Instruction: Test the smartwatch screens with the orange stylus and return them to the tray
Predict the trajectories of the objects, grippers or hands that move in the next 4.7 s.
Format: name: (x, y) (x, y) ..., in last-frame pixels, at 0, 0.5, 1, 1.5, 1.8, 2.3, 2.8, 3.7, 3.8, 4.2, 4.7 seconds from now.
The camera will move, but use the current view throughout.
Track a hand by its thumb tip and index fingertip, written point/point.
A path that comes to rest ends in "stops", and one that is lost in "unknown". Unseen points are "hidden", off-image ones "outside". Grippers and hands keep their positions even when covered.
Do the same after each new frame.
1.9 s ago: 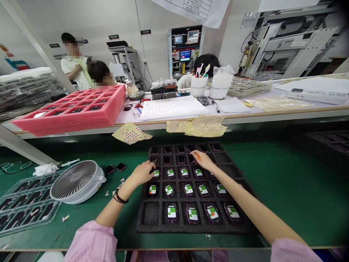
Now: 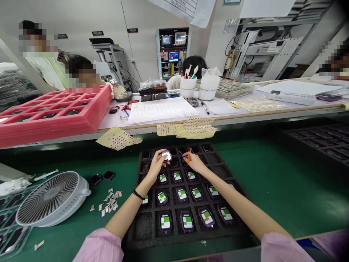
orange stylus: (189, 155) (170, 169) (164, 172) (162, 174) (182, 163) (196, 159) stops
purple smartwatch: (166, 156) (157, 150) (155, 149) (155, 148) (162, 152) (177, 163) (176, 164) (176, 164) (176, 161) (174, 157) (173, 159)
purple smartwatch: (163, 178) (163, 178) (161, 180) (159, 179) (173, 167) (189, 166) (186, 164) (188, 165) (188, 165) (189, 161) (187, 162)
left hand: (167, 154)/(166, 151) (157, 148)/(157, 145) (154, 147)/(155, 143) (153, 146)/(154, 142) (160, 150)/(161, 146) (176, 159)/(177, 158) (180, 164)/(177, 160) (178, 161)/(177, 158) (180, 164)/(177, 156) (176, 164)/(175, 152) (177, 161)/(174, 154)
right hand: (185, 158)/(183, 157) (166, 175)/(164, 172) (161, 178)/(161, 176) (158, 174)/(155, 175) (172, 161)/(170, 163) (188, 160)/(188, 161) (188, 164)/(186, 159) (190, 161)/(187, 159) (190, 161)/(187, 159) (192, 158)/(189, 157) (189, 163)/(187, 157)

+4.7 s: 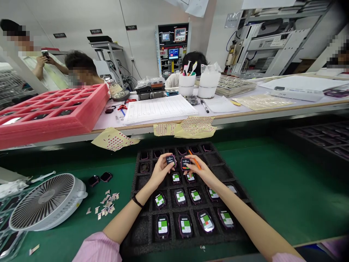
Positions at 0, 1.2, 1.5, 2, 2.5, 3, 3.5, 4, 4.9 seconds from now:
right hand: (187, 164)/(186, 158) (187, 166)/(186, 159) (189, 161)/(189, 162) (188, 162)/(189, 162) (185, 168)/(186, 159) (190, 161)/(192, 160) (186, 168)/(187, 158) (191, 158)/(189, 160) (189, 162)/(190, 158)

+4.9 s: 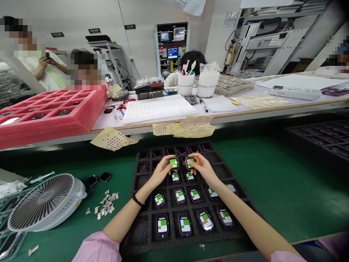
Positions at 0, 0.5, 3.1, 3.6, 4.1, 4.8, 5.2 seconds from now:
orange stylus: (197, 158) (196, 159) hidden hidden (196, 157) (203, 162) (203, 163)
purple smartwatch: (190, 162) (188, 162) hidden hidden hidden (178, 166) (179, 167)

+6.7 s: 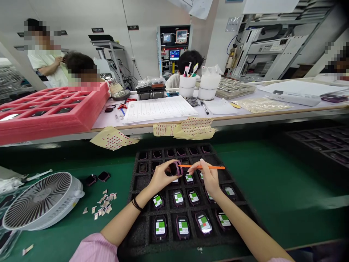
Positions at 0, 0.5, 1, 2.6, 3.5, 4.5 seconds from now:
purple smartwatch: (179, 168) (179, 168) (180, 168) (187, 164) stops
left hand: (180, 176)/(178, 161) (180, 176)/(178, 161) (181, 175)/(178, 161) (178, 170)/(172, 157) (174, 166)/(172, 158) (175, 167)/(175, 162)
right hand: (202, 160)/(192, 170) (204, 158)/(194, 169) (206, 159)/(196, 168) (189, 163)/(198, 167) (190, 162)/(198, 166) (187, 168)/(202, 173)

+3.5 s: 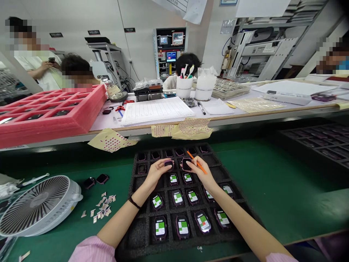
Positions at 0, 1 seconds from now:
right hand: (188, 162)/(196, 166) (185, 168)/(200, 173)

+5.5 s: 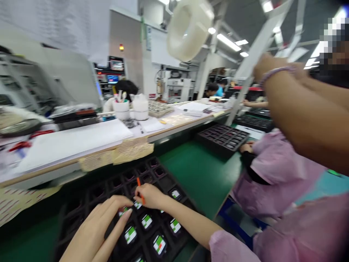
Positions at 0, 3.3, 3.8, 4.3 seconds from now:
orange stylus: (141, 191) (143, 180) (144, 180) (142, 184)
purple smartwatch: (124, 212) hidden hidden (117, 195)
purple smartwatch: (138, 205) (135, 186) (137, 185) (134, 189)
right hand: (135, 200)/(136, 197) (135, 205)/(129, 183) (135, 199)/(131, 185) (130, 190)/(128, 184)

